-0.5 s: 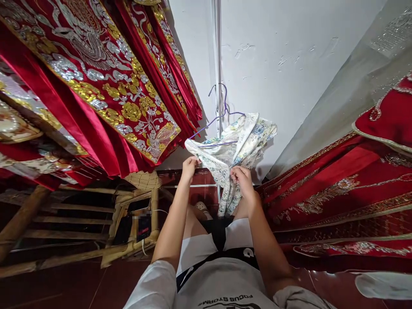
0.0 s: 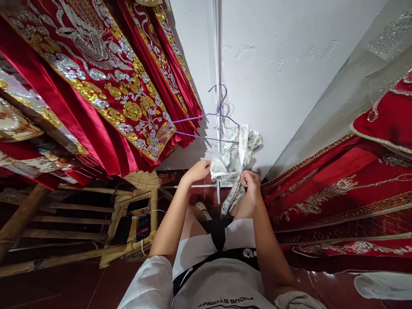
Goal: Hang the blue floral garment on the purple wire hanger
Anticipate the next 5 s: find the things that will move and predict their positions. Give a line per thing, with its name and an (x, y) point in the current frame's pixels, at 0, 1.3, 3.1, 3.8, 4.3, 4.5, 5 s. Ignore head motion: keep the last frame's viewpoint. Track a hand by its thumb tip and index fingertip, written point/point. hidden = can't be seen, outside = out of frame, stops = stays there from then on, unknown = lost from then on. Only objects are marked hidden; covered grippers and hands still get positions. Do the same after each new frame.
blue floral garment: (235, 163) (214, 173) (226, 164) (208, 197) (210, 163) (214, 168) (206, 166)
right hand: (242, 173)/(243, 181) (234, 147)/(238, 151) (268, 136)/(260, 140) (253, 193)/(216, 171) (247, 178)/(235, 182) (237, 180)/(235, 186) (221, 184)/(223, 193)

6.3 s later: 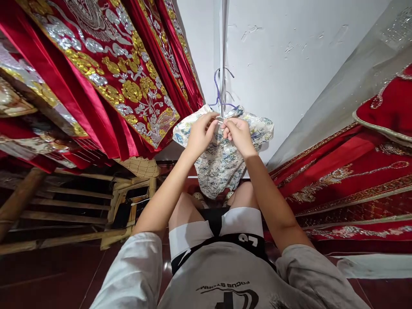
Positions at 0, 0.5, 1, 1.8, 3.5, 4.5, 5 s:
blue floral garment: (222, 153) (213, 140) (230, 159) (208, 169) (221, 150) (215, 153) (216, 151)
purple wire hanger: (221, 105) (221, 105) (221, 105) (221, 105) (221, 105) (237, 109) (221, 105)
left hand: (220, 123)/(221, 120) (161, 120)/(169, 124) (211, 150)/(212, 155) (192, 175)/(188, 179) (181, 118)/(182, 121) unknown
right hand: (224, 118)/(223, 129) (222, 147)/(223, 154) (230, 164)/(231, 174) (227, 141)/(218, 131) (266, 119)/(257, 119) (255, 143)/(260, 128) (236, 149)/(241, 132)

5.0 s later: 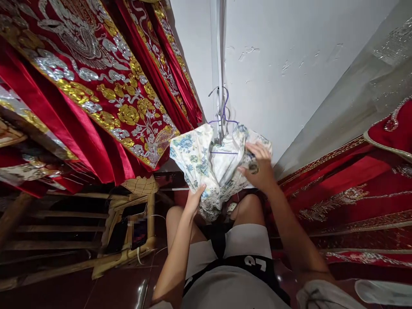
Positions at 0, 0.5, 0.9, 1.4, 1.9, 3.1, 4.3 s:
blue floral garment: (218, 167) (215, 164) (222, 158) (228, 165) (219, 158) (225, 178) (210, 175)
left hand: (206, 184)/(200, 175) (208, 190)/(198, 182) (222, 191)/(226, 190) (220, 173)/(220, 166) (177, 127)/(181, 130) (206, 160)/(207, 163) (179, 178)/(176, 181)
right hand: (239, 166)/(243, 149) (222, 188)/(225, 198) (224, 176)/(228, 184) (224, 134)/(225, 145) (225, 158)/(230, 166) (230, 181)/(230, 187) (230, 148)/(230, 151)

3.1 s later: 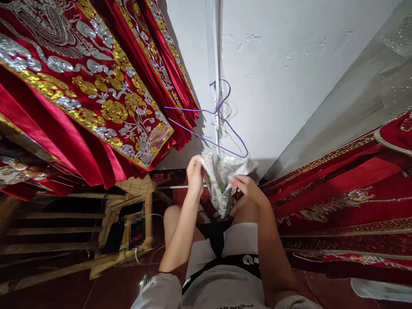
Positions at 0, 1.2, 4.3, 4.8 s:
blue floral garment: (223, 179) (207, 175) (155, 189) (211, 174)
purple wire hanger: (211, 127) (211, 127) hidden (216, 120)
left hand: (203, 160)/(204, 163) (175, 179)/(172, 182) unknown
right hand: (228, 181)/(228, 188) (228, 147)/(228, 150) (225, 202)/(213, 190) (230, 185)/(227, 192)

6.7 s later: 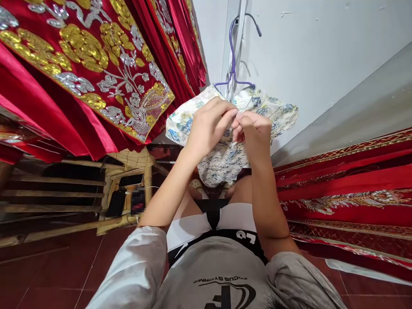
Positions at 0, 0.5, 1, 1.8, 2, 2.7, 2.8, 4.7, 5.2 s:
blue floral garment: (230, 137) (227, 127) (224, 133) (224, 178) (227, 173) (216, 157) (222, 154) (226, 135) (186, 181)
purple wire hanger: (233, 83) (233, 83) (233, 83) (233, 83) (233, 83) (233, 83) (233, 83) (187, 81) (203, 149)
left hand: (237, 112)/(238, 111) (239, 112)/(236, 115) (168, 133)/(179, 133) (223, 165)/(228, 154) (212, 173)/(209, 179) (175, 145)/(176, 150) (189, 123)/(190, 125) (177, 95)/(173, 95) (229, 138)/(225, 138)
right hand: (237, 111)/(230, 128) (232, 119)/(230, 134) (223, 161)/(222, 170) (224, 169)/(224, 169) (235, 145)/(235, 142) (251, 138)/(252, 140) (254, 139)/(255, 142) (289, 104)/(250, 113) (249, 147)/(245, 151)

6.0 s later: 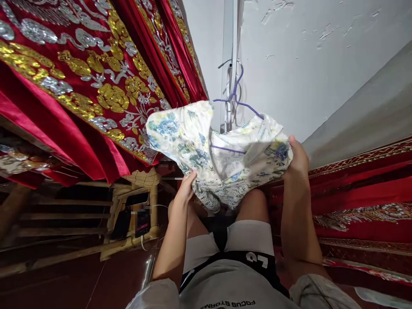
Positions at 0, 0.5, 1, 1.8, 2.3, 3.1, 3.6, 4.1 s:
blue floral garment: (218, 154) (213, 152) (209, 153) (224, 149) (226, 152) (222, 141) (232, 162) (237, 197)
left hand: (196, 169)/(200, 165) (213, 187)/(208, 174) (212, 188)/(206, 176) (221, 189)/(222, 192) (224, 189)/(222, 194) (162, 110)/(170, 117) (206, 171)/(206, 173) (237, 188)/(239, 194)
right hand: (290, 137)/(284, 141) (260, 170)/(258, 169) (225, 183)/(227, 197) (221, 187)/(222, 196) (233, 118)/(230, 131) (225, 159)/(226, 168) (235, 186)/(235, 193) (243, 172)/(235, 188)

